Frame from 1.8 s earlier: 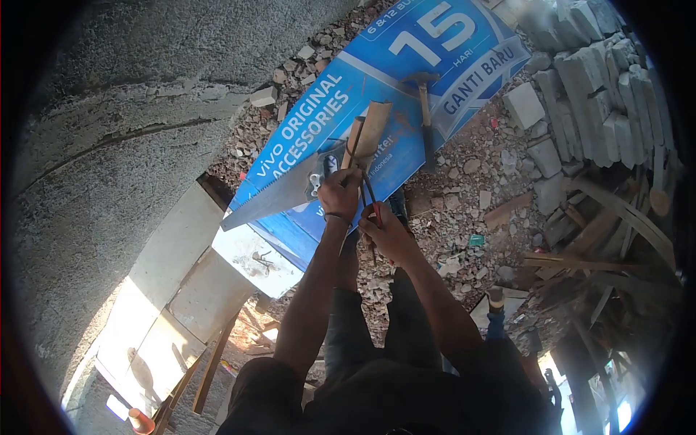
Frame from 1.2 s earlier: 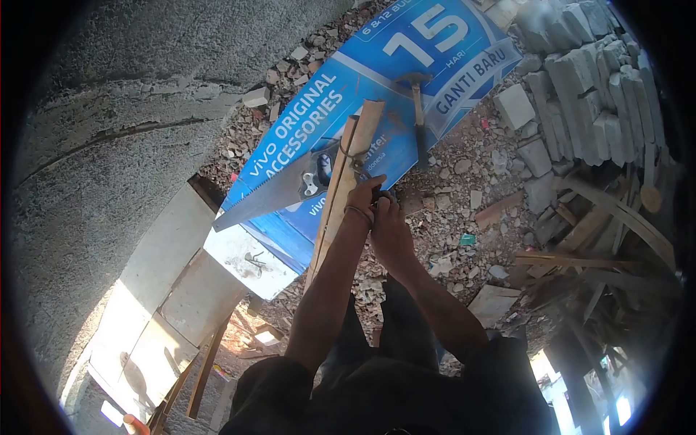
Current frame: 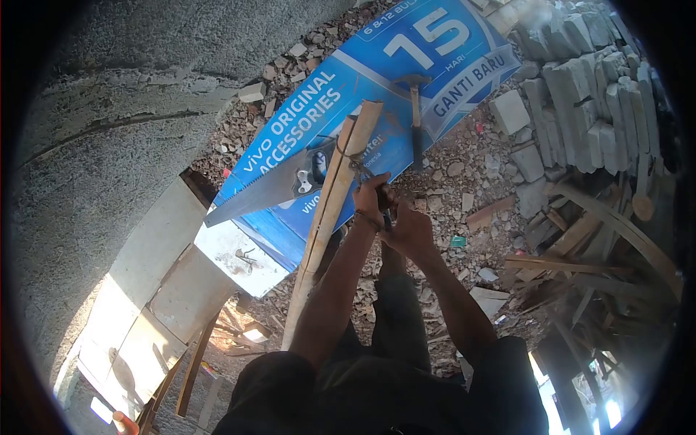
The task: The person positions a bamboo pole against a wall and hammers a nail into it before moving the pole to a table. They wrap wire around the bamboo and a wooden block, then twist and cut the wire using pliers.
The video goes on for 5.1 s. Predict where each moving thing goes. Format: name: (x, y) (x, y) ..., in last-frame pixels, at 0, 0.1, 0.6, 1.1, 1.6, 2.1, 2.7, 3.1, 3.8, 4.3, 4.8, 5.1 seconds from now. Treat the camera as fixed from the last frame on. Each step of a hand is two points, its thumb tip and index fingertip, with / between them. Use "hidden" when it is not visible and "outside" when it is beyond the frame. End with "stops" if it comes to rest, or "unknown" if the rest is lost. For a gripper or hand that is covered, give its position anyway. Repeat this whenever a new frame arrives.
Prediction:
red-handled pliers: (375, 189) (376, 193) (379, 186) (375, 204) (368, 202) (378, 211) (409, 200) (398, 199) (392, 208) (386, 208) (398, 201) (397, 209)
left hand: (387, 172)/(381, 180) (386, 174)/(383, 182) (398, 183)/(398, 183) (383, 178)/(375, 187) (380, 188)/(383, 188) (368, 205)/(357, 182) (354, 194)/(339, 177) (378, 183)/(384, 184) (380, 168)/(385, 184) (360, 169)/(383, 174) (393, 175)/(393, 179) (381, 177)/(388, 182)
right hand: (385, 226)/(398, 205) (385, 233)/(390, 220) (392, 215)/(402, 200) (382, 226)/(381, 224) (369, 239)/(370, 236) (379, 251)/(383, 249) (426, 218)/(429, 212) (421, 218)/(423, 210) (403, 226)/(396, 227) (386, 228)/(395, 242) (414, 225)/(420, 221) (409, 218)/(408, 219)

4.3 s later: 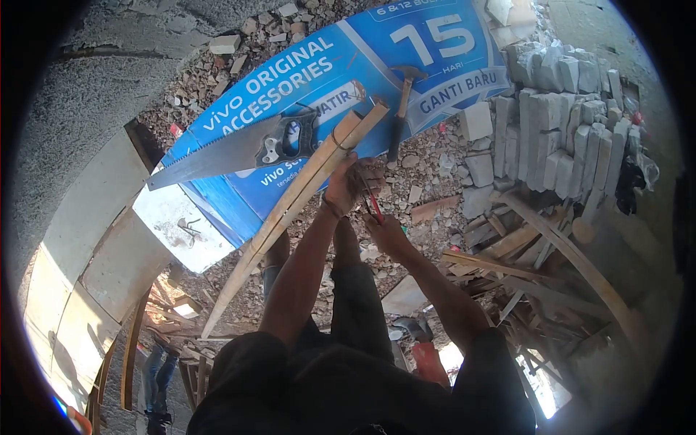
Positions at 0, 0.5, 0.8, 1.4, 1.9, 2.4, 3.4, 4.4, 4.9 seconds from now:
red-handled pliers: (369, 196) (377, 190) (380, 198) (376, 193) (394, 190) (391, 185) (376, 185) (371, 193) (372, 197)
left hand: (353, 151)/(372, 160) (379, 162)/(378, 167) (370, 163)/(373, 168) (371, 187)/(366, 195) (402, 190)/(407, 201) (394, 186)/(397, 188) (377, 161)/(387, 169) (380, 172)/(382, 182) (376, 169)/(372, 178)
right hand: (363, 215)/(369, 230) (389, 216)/(396, 212) (391, 210)/(387, 209) (389, 203)/(387, 208) (404, 207)/(397, 211) (412, 192)/(414, 193) (387, 203)/(390, 195) (381, 233)/(400, 198) (371, 224)/(368, 228)

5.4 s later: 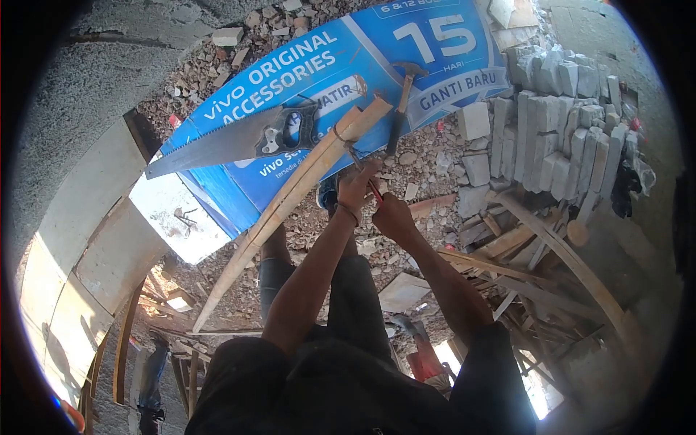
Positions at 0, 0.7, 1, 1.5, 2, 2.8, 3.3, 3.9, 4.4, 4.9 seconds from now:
red-handled pliers: (370, 183) (359, 180) (359, 180) (358, 191) (359, 183) (362, 185) (378, 192) (363, 184) stops
left hand: (373, 163)/(374, 174) (378, 168)/(378, 170) (376, 165)/(377, 168) (355, 179)/(346, 172) (378, 177)/(353, 171) (366, 198)/(361, 188) (358, 161)/(344, 153) (340, 172)/(322, 163) (382, 159)/(381, 167) (375, 161)/(366, 168)
right hand: (372, 208)/(380, 204) (359, 228)/(379, 209) (366, 219)/(388, 197) (377, 202)/(355, 197) (359, 202)/(355, 202) (364, 202)/(367, 194) (373, 197)/(370, 195) (357, 217)/(358, 211) (359, 195)/(371, 174) (353, 201)/(378, 193)

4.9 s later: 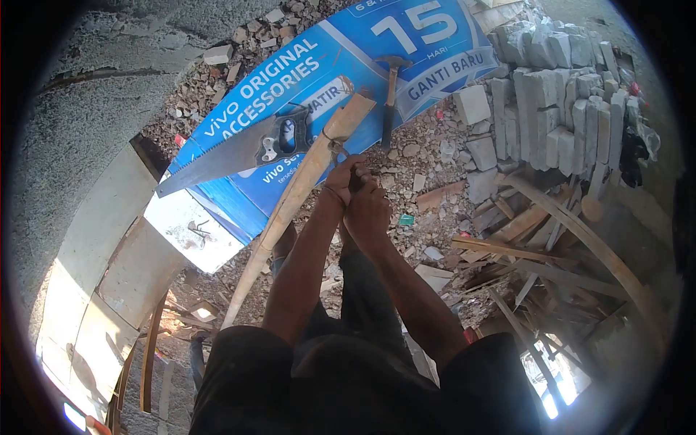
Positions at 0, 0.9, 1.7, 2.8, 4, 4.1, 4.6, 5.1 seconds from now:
bamboo pole with wired wooden block: (294, 197) (294, 197) (289, 205) (293, 199) (301, 199) (302, 200) (266, 214) (267, 206)
red-handled pliers: (353, 177) (359, 185) (423, 171) (404, 194) (390, 82) (373, 72) (365, 81) (370, 95)
left hand: (364, 156)/(356, 163) (347, 164)/(335, 169) (344, 156)/(309, 139) (352, 154)/(320, 134) (327, 182)/(316, 155) (325, 178)/(313, 156) (285, 177)/(265, 167) (288, 174)/(258, 151)
right hand: (348, 197)/(372, 186) (371, 178)/(369, 177) (425, 186)/(426, 198) (408, 212)/(413, 219) (397, 93)/(399, 88) (384, 84)/(385, 78) (392, 86)/(405, 74) (395, 100)/(403, 98)

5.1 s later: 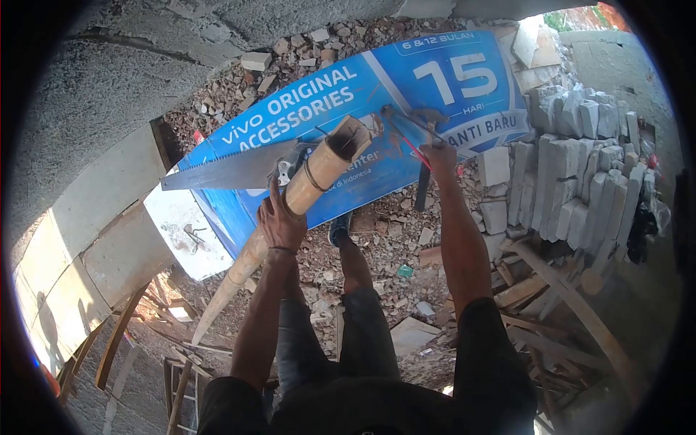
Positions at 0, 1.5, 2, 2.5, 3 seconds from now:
bamboo pole with wired wooden block: (269, 232) (266, 247) (255, 252) stops
claw hammer with black grip: (426, 158) (437, 173) (402, 178) (404, 182) (411, 186)
left hand: (298, 207)/(272, 175) (306, 221)/(294, 202) (295, 217)/(286, 199) (296, 222)/(285, 200) (295, 225)/(284, 203)
right hand: (423, 151)/(432, 150) (421, 174)/(409, 144) (392, 170)/(385, 134) (392, 171)/(392, 134) (398, 189)/(394, 157)

